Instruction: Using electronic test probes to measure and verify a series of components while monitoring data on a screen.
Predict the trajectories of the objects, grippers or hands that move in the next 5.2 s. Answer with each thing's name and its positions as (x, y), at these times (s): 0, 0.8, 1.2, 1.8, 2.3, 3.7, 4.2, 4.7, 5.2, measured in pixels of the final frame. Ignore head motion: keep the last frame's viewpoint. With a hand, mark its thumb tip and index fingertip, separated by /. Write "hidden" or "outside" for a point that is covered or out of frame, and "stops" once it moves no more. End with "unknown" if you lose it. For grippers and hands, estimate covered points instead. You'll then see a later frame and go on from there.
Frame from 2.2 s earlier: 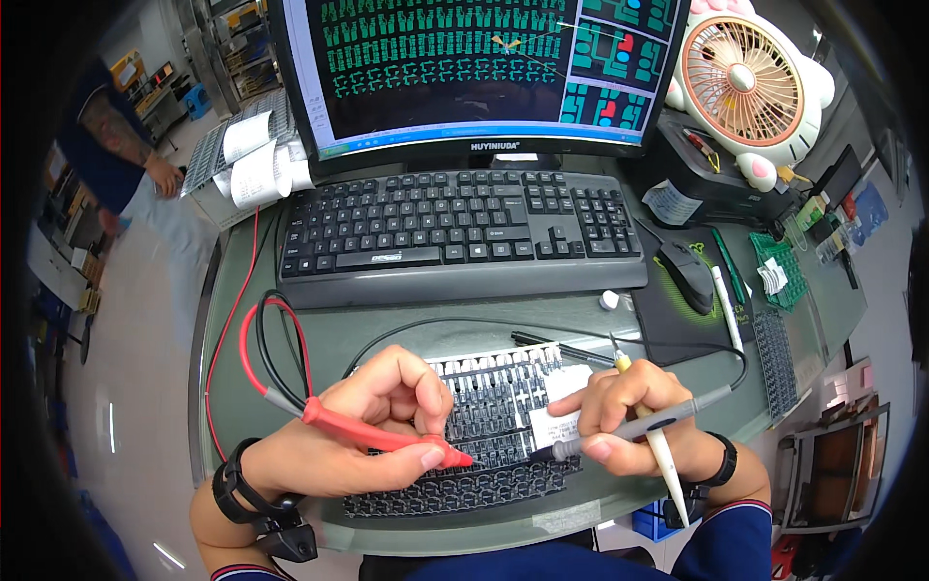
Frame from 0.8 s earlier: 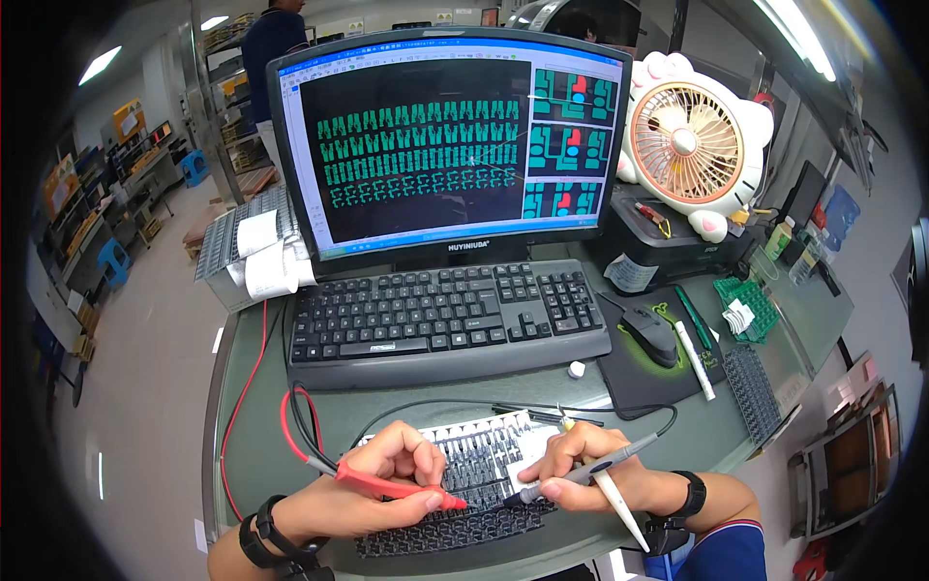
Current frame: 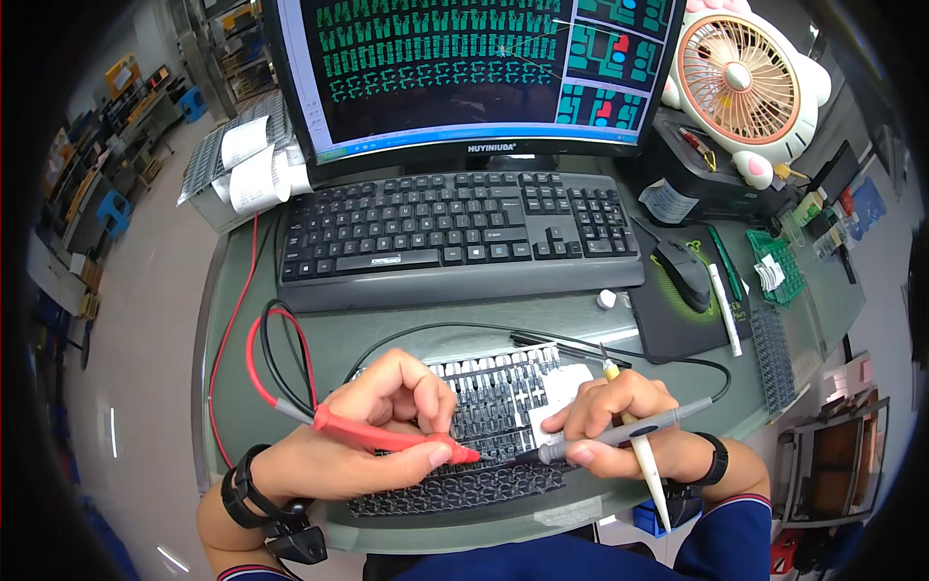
gray test probe: (617, 434) (613, 435) (616, 441) (614, 426) (624, 423) (386, 340) (366, 352) stops
white craft knife with yellow collar: (640, 443) (638, 446) (637, 451) (637, 441) (643, 434) (587, 423) (594, 437) (634, 398) (610, 442)
white paper slip: (556, 408) (556, 408) (556, 408) (556, 408) (556, 408) (556, 408) (548, 414) (570, 390) (572, 396)
left hand: (449, 454)/(428, 414) (449, 451)/(426, 409) (450, 454)/(429, 415) (447, 449)/(427, 410) (446, 451)/(426, 407) (445, 447)/(453, 393) (450, 439)/(438, 406) stops
right hand: (560, 455)/(594, 428) (559, 456)/(592, 427) (556, 456)/(587, 434) (560, 440)/(591, 415) (572, 437)/(599, 420) (528, 422)/(558, 361) (579, 423)/(566, 416) (594, 390)/(590, 397) (572, 466)/(572, 427)

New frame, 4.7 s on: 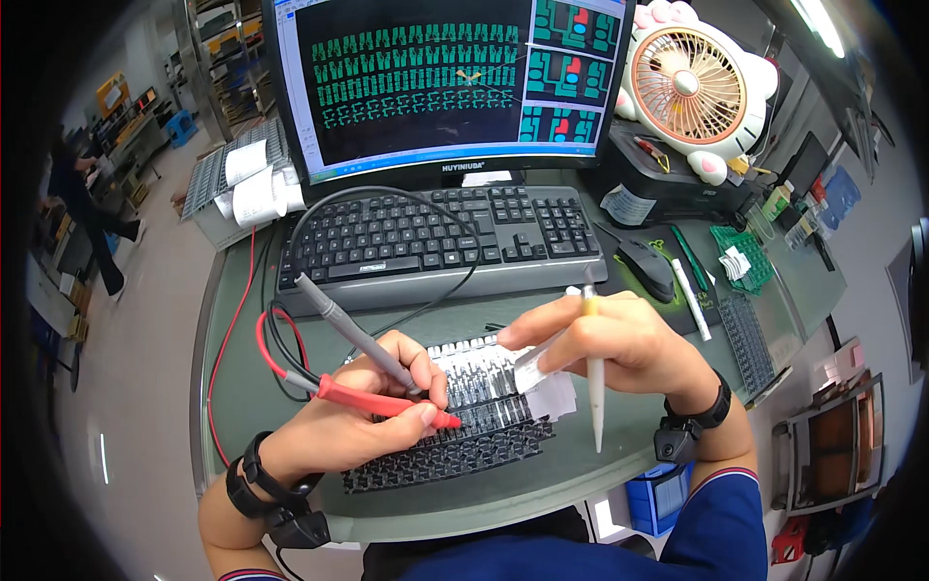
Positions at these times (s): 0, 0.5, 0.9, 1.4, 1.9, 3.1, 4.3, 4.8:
white craft knife with yellow collar: (595, 366) (581, 412) (678, 301) (655, 288) stops
right hand: (560, 363)/(554, 364) (548, 438)/(543, 398) (652, 264)/(649, 255) (639, 288)/(643, 255) stops

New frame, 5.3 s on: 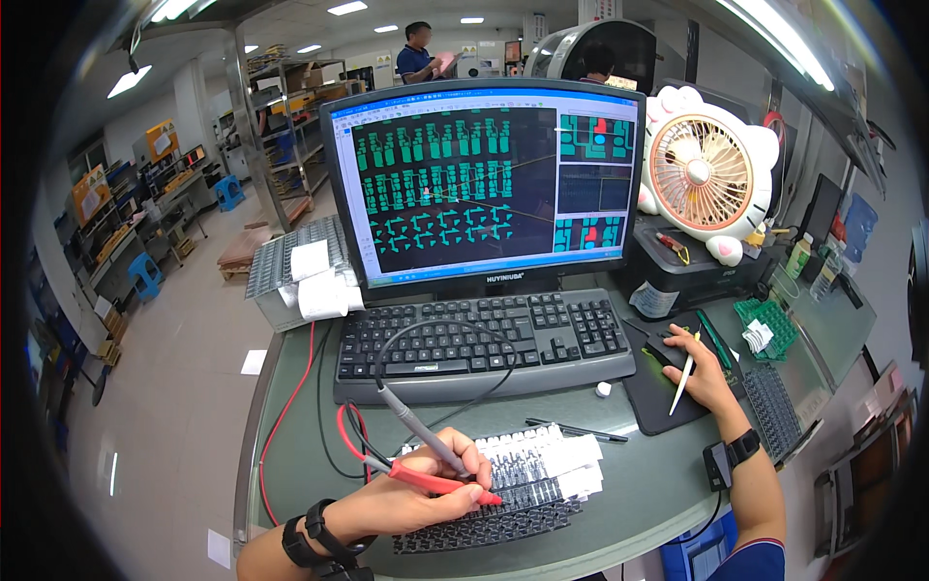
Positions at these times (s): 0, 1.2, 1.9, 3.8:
gray test probe: (424, 433) (491, 400) (605, 417) (598, 448)
white craft knife with yellow collar: (685, 372) (541, 446) (633, 435) (613, 467)
right hand: (667, 375)/(670, 343) (472, 429)/(488, 416) (567, 451)/(585, 440) (547, 481)/(570, 466)

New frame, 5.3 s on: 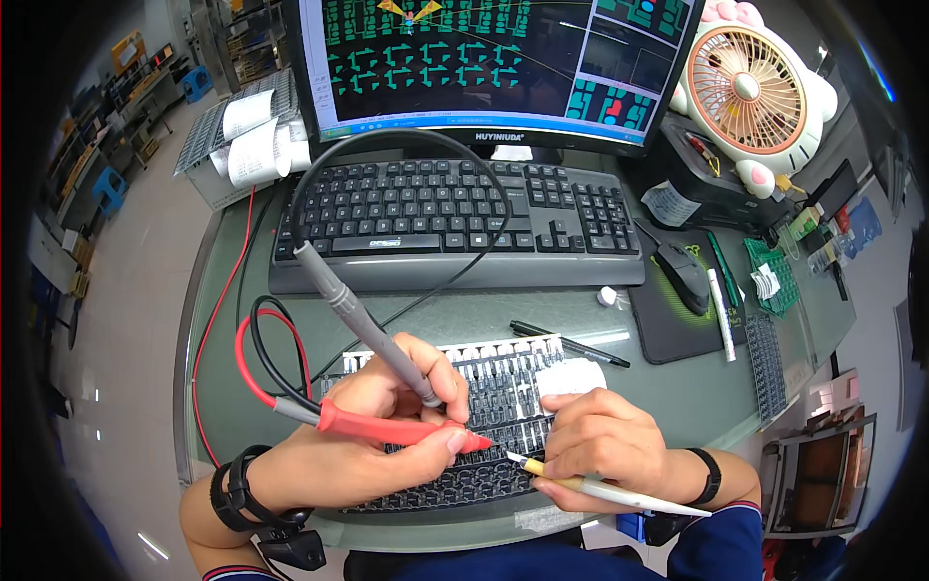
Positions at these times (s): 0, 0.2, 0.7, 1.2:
right hand: (537, 477)/(560, 467) (540, 477)/(557, 468) (543, 477)/(560, 467) (550, 479)/(546, 451)

